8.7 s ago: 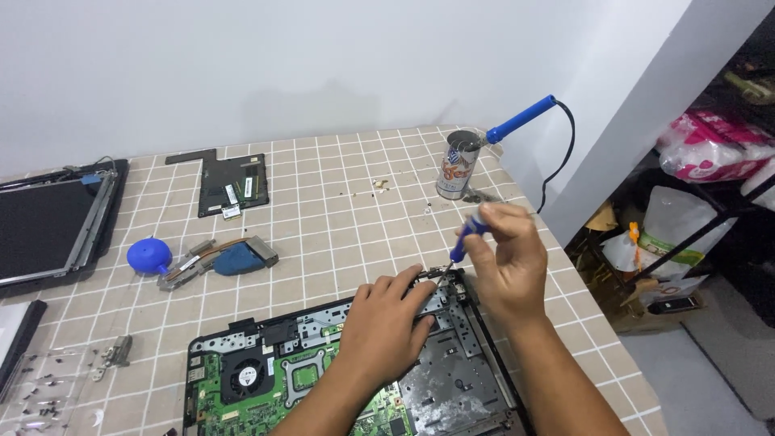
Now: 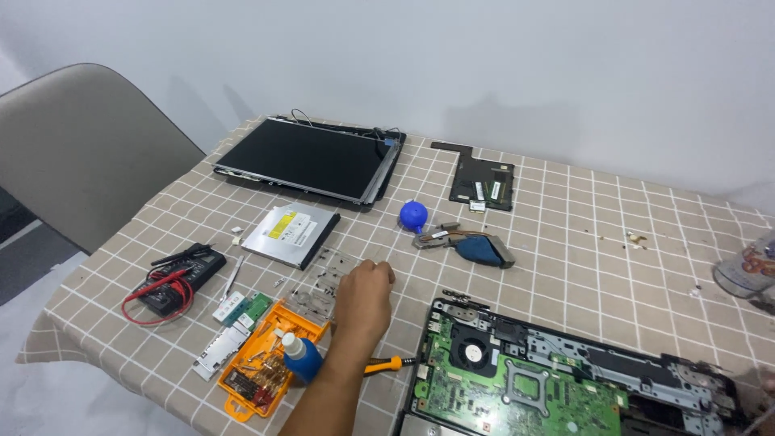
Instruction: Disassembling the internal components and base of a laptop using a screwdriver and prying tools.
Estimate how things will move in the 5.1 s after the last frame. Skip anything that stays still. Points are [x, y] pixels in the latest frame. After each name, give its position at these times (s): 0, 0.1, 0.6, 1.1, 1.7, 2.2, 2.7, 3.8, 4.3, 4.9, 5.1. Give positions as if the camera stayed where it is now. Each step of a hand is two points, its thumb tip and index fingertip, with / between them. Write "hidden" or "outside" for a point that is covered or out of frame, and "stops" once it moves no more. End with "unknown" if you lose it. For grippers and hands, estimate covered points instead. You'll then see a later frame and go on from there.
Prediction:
blue-handled screwdriver: hidden outside outside outside [717, 389] [697, 413] [559, 339] [484, 308] [566, 292] [527, 304] [523, 306]
metal laptop hinge: [463, 306] [463, 306] [463, 306] [463, 306] [463, 306] [463, 306] [463, 306] [447, 304] [451, 307] stops
left hand: [383, 284]/[387, 281] [385, 285]/[387, 280] [413, 279]/[418, 270] [522, 314]/[527, 297] [641, 382]/[638, 359] [641, 392]/[635, 372] [445, 271]/[448, 262] [456, 313]/[453, 295] [460, 310]/[455, 299] stops
right hand: outside outside outside outside [701, 393]/[678, 367] [640, 391]/[635, 402] [531, 344]/[532, 351] [468, 314]/[476, 323] [562, 276]/[546, 270] [529, 310]/[547, 285] [523, 307]/[540, 285]

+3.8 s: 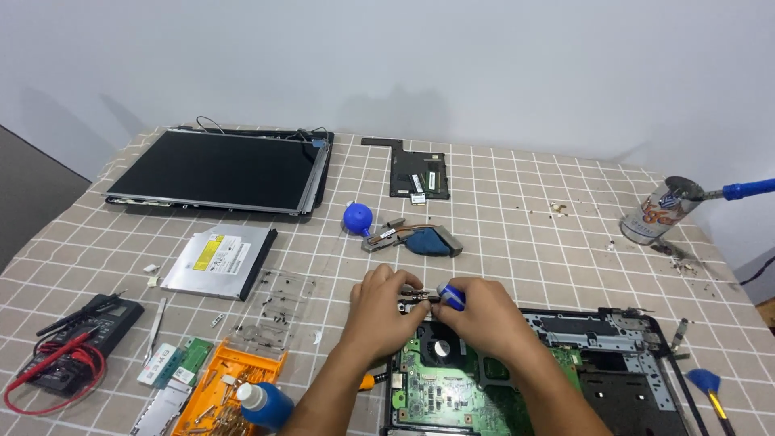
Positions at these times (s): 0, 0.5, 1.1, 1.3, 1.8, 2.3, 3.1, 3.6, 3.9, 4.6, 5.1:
blue-handled screwdriver: [452, 297] [533, 268] [498, 286] [495, 289] [489, 286] [465, 271] [465, 270] [457, 272] [462, 273] [465, 271] [455, 273]
right hand: [438, 306]/[447, 313] [529, 254]/[510, 250] [503, 292]/[511, 264] [497, 291]/[504, 265] [481, 290]/[499, 261] [466, 279]/[485, 240] [462, 264]/[476, 249] [463, 262]/[474, 248] [454, 263]/[475, 252] [465, 261]/[481, 245] [463, 259]/[472, 244]

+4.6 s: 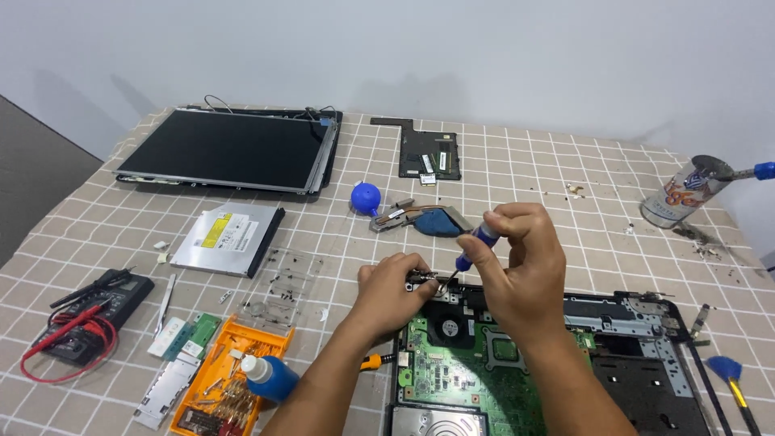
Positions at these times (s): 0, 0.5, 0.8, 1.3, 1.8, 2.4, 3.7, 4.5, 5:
blue-handled screwdriver: [472, 248] [462, 250] [467, 246] [466, 248] [465, 246] [551, 257] [497, 269] [496, 270] [493, 255]
left hand: [437, 287]/[429, 277] [437, 286]/[430, 276] [398, 264]/[409, 245] [372, 240]/[361, 206] [406, 242]/[388, 224] [431, 265]/[418, 261] [428, 263]/[423, 248] [435, 267]/[428, 261] [447, 281]/[434, 270]
right hand: [473, 238]/[491, 221] [471, 236]/[481, 220] [479, 233]/[480, 215] [465, 235]/[483, 222] [465, 241]/[482, 214] [579, 255]/[628, 257] [501, 278]/[552, 284] [492, 279]/[558, 279] [486, 266]/[541, 239]

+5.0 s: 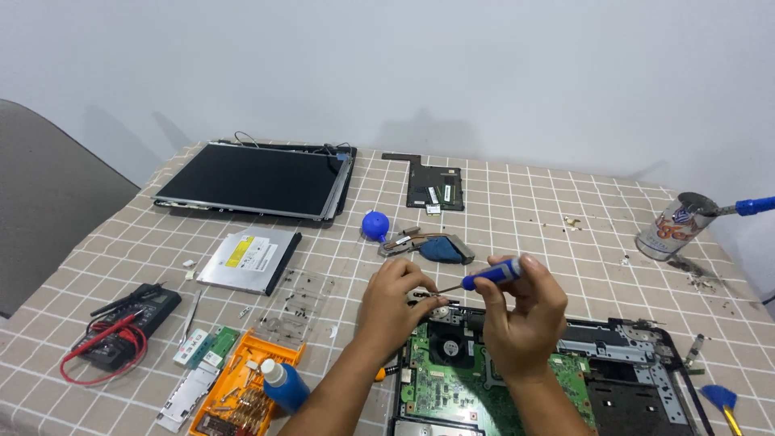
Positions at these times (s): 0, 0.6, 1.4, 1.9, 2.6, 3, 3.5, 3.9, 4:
blue-handled screwdriver: [484, 277] [469, 274] [447, 277] [450, 273] [451, 272] [449, 266] [439, 264] [441, 263] [451, 263]
metal laptop hinge: [438, 308] [430, 308] [426, 302] [427, 303] [425, 301] [426, 300] stops
left hand: [446, 303]/[434, 293] [444, 324]/[435, 308] [425, 314]/[426, 288] [424, 309]/[422, 279] [424, 310]/[426, 278] [427, 311]/[428, 278] [423, 304]/[430, 280] [428, 303]/[434, 289] [425, 304]/[436, 290]
right hand: [478, 288]/[526, 263] [462, 284]/[496, 255] [456, 285]/[467, 255] [449, 268]/[464, 247] [444, 258]/[465, 248] [453, 254]/[461, 244] [441, 256]/[448, 243] [440, 255]/[450, 245] [445, 259]/[457, 244]

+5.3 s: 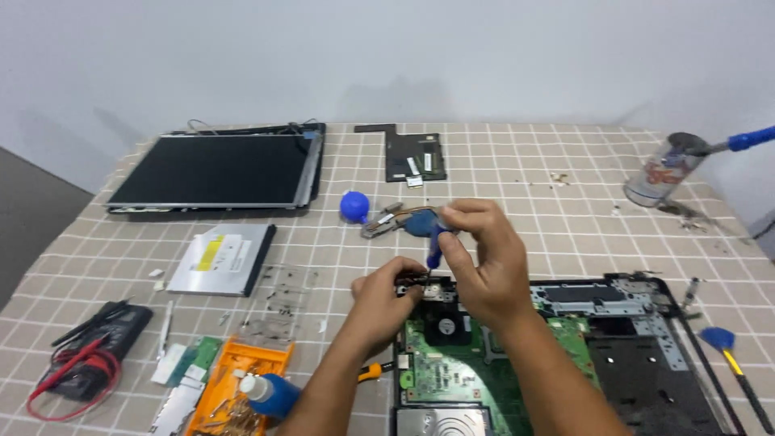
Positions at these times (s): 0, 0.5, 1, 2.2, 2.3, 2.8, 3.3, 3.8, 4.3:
blue-handled screwdriver: [436, 246] [435, 247] [440, 246] [556, 226] [555, 227] [564, 231] stops
blue fan brush with yellow and black handle: [730, 361] [730, 361] [730, 361] [730, 361] [730, 361] [730, 361] [761, 325] [745, 323] [759, 314]
orange and black screwdriver: [371, 372] [371, 372] [371, 372] [371, 372] [371, 372] [371, 372] [371, 372] [386, 358] [383, 362]
left hand: [421, 291]/[425, 268] [421, 292]/[424, 269] [421, 292]/[425, 270] [437, 299]/[431, 272] [435, 299]/[429, 272] [440, 302]/[426, 271] [419, 277]/[416, 251] [371, 375]/[385, 347] [378, 366]/[379, 344]
right hand: [444, 233]/[447, 215] [444, 236]/[445, 220] [436, 235]/[450, 218] [571, 252]/[571, 237] [567, 252]/[568, 238] [734, 302]/[737, 294] [750, 335]/[755, 344] [704, 326]/[700, 314] [738, 300]/[741, 295]

